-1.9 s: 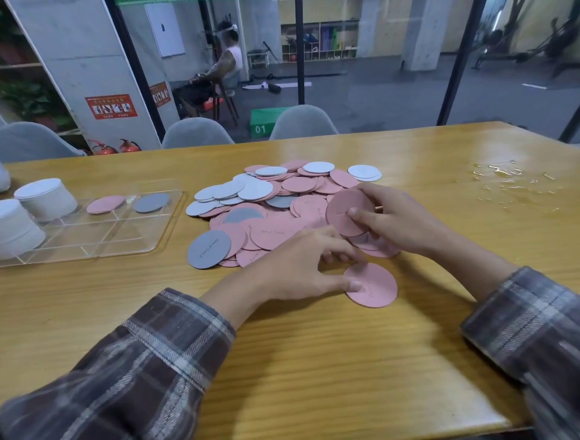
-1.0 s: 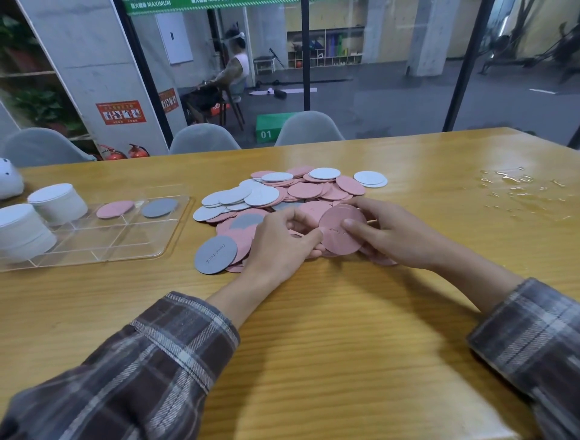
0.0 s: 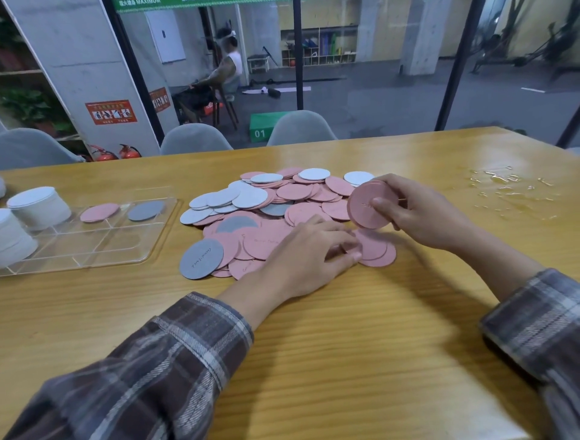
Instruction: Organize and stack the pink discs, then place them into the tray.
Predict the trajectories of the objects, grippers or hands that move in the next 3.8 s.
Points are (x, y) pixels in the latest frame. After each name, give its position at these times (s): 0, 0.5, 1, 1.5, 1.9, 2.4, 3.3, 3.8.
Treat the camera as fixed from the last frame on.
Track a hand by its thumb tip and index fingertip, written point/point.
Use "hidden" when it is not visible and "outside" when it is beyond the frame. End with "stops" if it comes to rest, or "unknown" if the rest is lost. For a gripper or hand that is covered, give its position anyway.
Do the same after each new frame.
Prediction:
stack of pink discs: (372, 205) (365, 212) (356, 218) (358, 217) (361, 213) (364, 210) (351, 218) (353, 219)
pink disc: (368, 245) (354, 249) (352, 219) (356, 218) hidden hidden hidden hidden
pink disc: (377, 253) (377, 253) (377, 253) (377, 253) (377, 253) (360, 256) (351, 227) hidden
left hand: (359, 254)/(356, 243) (349, 258)/(348, 232) (328, 219)/(327, 218) (334, 223)/(332, 222) (350, 238)/(338, 230) (352, 247)/(348, 235) (335, 221)/(326, 222) (315, 235)/(311, 228)
right hand: (375, 199)/(366, 190) (368, 208)/(358, 197) (368, 199)/(348, 202) (362, 206)/(354, 211) (363, 206)/(355, 204) (366, 205)/(357, 198) (352, 212)/(342, 214) (357, 213)/(346, 203)

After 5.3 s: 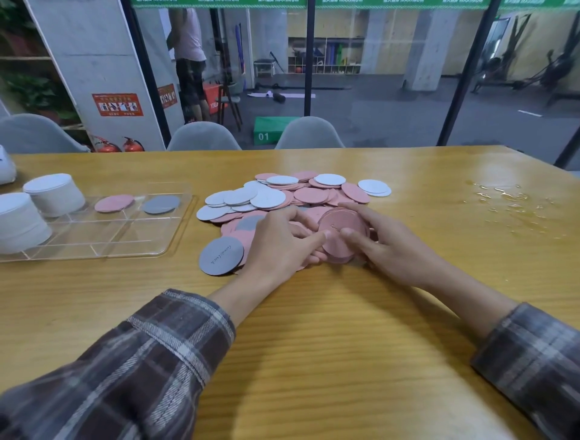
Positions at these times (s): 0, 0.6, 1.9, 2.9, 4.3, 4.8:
stack of pink discs: (343, 232) (339, 234) (317, 241) (327, 235) (327, 237) (325, 239)
pink disc: hidden (281, 251) (311, 243) hidden hidden hidden
pink disc: hidden hidden hidden (275, 252) (327, 238) hidden
pink disc: hidden (275, 269) (275, 269) (275, 269) (272, 275) (298, 259)
left hand: (331, 232)/(314, 233) (297, 247)/(289, 235) (306, 231)/(308, 215) (282, 241)/(283, 229) (284, 272)/(290, 254) (292, 244)/(286, 243)
right hand: (342, 230)/(336, 205) (341, 228)/(333, 205) (314, 246)/(306, 205) (328, 231)/(322, 205) (328, 234)/(324, 204) (329, 234)/(317, 212)

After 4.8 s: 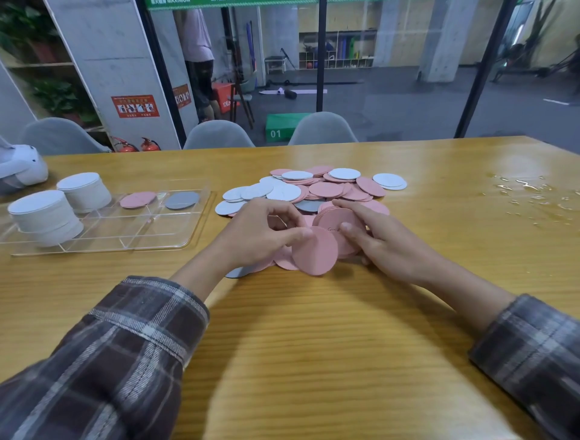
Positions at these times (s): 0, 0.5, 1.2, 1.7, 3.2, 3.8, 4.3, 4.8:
stack of pink discs: (341, 231) (337, 234) (343, 230) (339, 232) (318, 232) stops
pink disc: (314, 250) (336, 236) hidden hidden hidden hidden hidden hidden
pink disc: (289, 257) (289, 257) (296, 257) (330, 236) hidden hidden hidden hidden
pink disc: hidden hidden hidden hidden (268, 254) (270, 262) (306, 238) (320, 234)
gray disc: (237, 268) (237, 268) (237, 268) (237, 268) (237, 268) (243, 284) (253, 287) (253, 287)
left hand: (309, 236)/(303, 235) (320, 233)/(310, 241) (305, 246)/(299, 239) (318, 238)/(309, 229) (277, 248)/(272, 242) (276, 263)/(277, 246) (298, 225)/(286, 224) (288, 229)/(282, 223)
right hand: (345, 226)/(333, 205) (336, 230)/(332, 203) (345, 222)/(340, 197) (347, 217)/(336, 198) (318, 235)/(315, 197) (321, 232)/(319, 195) (327, 223)/(321, 196) (321, 234)/(321, 194)

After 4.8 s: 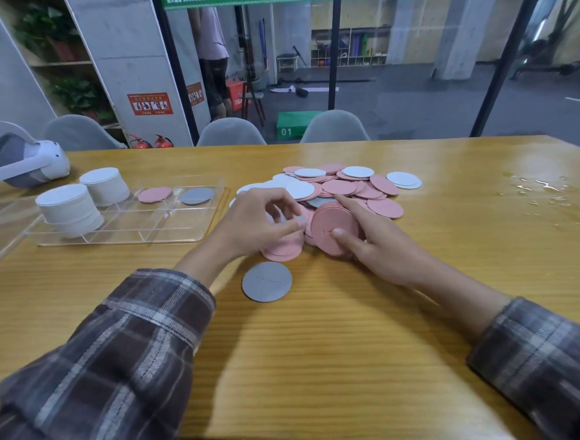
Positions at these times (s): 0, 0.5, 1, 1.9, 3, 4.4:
pink disc: (283, 241) (285, 240) (314, 237) (335, 236) hidden hidden
pink disc: (281, 249) (281, 249) (281, 249) (282, 246) (326, 235) hidden
left hand: (302, 225)/(296, 219) (289, 239)/(284, 224) (311, 226)/(312, 216) (291, 244)/(284, 230) (327, 222)/(313, 200) (325, 233)/(322, 218)
right hand: (335, 231)/(335, 191) (338, 228)/(339, 192) (341, 226)/(337, 195) (335, 234)/(335, 193) (333, 234)/(334, 194) (341, 238)/(347, 207)

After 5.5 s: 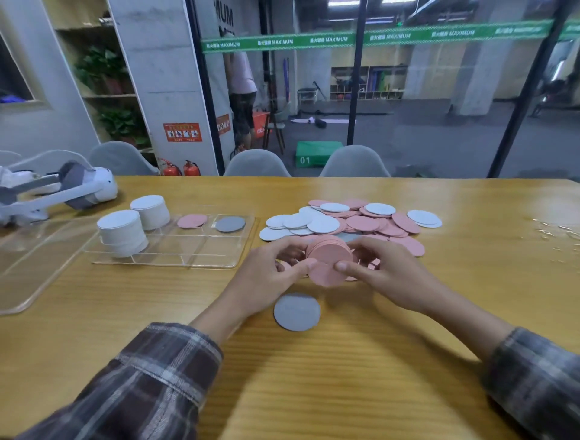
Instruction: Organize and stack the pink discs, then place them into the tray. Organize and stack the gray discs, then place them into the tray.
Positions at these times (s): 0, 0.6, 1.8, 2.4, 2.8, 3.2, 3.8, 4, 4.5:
stack of pink discs: (328, 261) (220, 221) (195, 213) (195, 216) (189, 216) stops
gray disc: (311, 256) (311, 256) (311, 256) (311, 256) (311, 256) (311, 256) (310, 260) (317, 267) (342, 259)
left hand: (315, 262)/(317, 248) (200, 216)/(202, 214) (180, 205)/(174, 201) (171, 206)/(171, 200) (248, 199)/(249, 191) (323, 235)/(322, 225) (308, 271)/(307, 241) (305, 260)/(305, 253) (305, 294)/(303, 277)
right hand: (336, 264)/(340, 259) (222, 212)/(226, 215) (195, 201)/(206, 211) (204, 198)/(211, 196) (258, 203)/(261, 196) (346, 231)/(343, 220) (335, 258)/(335, 246) (330, 260)/(331, 244) (340, 257)/(345, 257)

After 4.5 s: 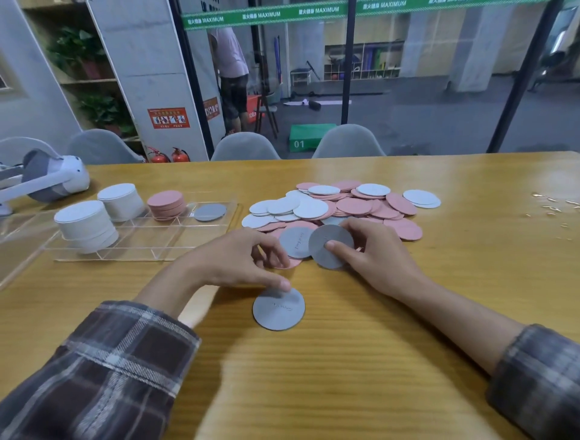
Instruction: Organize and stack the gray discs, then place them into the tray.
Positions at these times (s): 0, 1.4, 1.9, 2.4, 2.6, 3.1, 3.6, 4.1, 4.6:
gray disc: (278, 308) (321, 254) (340, 246) (349, 242) hidden hidden hidden hidden hidden
gray disc: (331, 246) (324, 253) (337, 251) (348, 243) (346, 241) (364, 235) (376, 229) (376, 229) (367, 231)
gray disc: (297, 242) (297, 242) (301, 244) (308, 249) (332, 246) (373, 234) (388, 225) (386, 228) (375, 231)
gray disc: (334, 220) (334, 220) (334, 220) (334, 220) (334, 220) (334, 220) (343, 222) (332, 246) (324, 252)
left hand: (289, 287)/(287, 268) (307, 241)/(316, 229) (303, 249)/(293, 225) (290, 239)/(284, 237) (308, 245)/(302, 241) (326, 234)/(324, 233) (330, 224)/(331, 223) (328, 257)/(323, 256) (327, 256)/(331, 230)
right hand: (329, 244)/(334, 244) (320, 255)/(322, 247) (340, 238)/(345, 243) (352, 231)/(350, 230) (356, 229)/(349, 235) (370, 225)/(367, 222) (381, 219)/(380, 215) (381, 220)/(379, 215) (372, 223)/(369, 223)

